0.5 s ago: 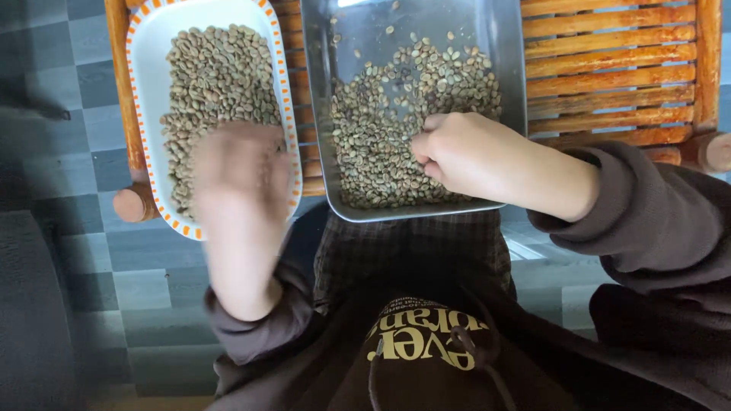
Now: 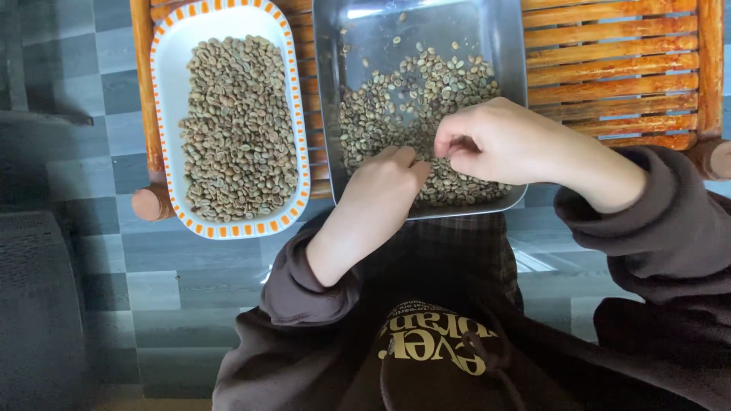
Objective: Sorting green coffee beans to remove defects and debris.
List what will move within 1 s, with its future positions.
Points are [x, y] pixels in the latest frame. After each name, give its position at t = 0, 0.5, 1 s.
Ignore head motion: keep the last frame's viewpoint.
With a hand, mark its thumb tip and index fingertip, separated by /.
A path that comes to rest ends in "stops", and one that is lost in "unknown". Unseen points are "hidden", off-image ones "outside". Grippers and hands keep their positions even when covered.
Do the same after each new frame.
green coffee bean: [418, 161] [359, 166] hidden
left hand: [409, 181]/[417, 179] [361, 165]/[363, 159] [269, 161]/[256, 138]
right hand: [458, 159]/[450, 158] [432, 167]/[428, 167] [438, 151]/[430, 157]

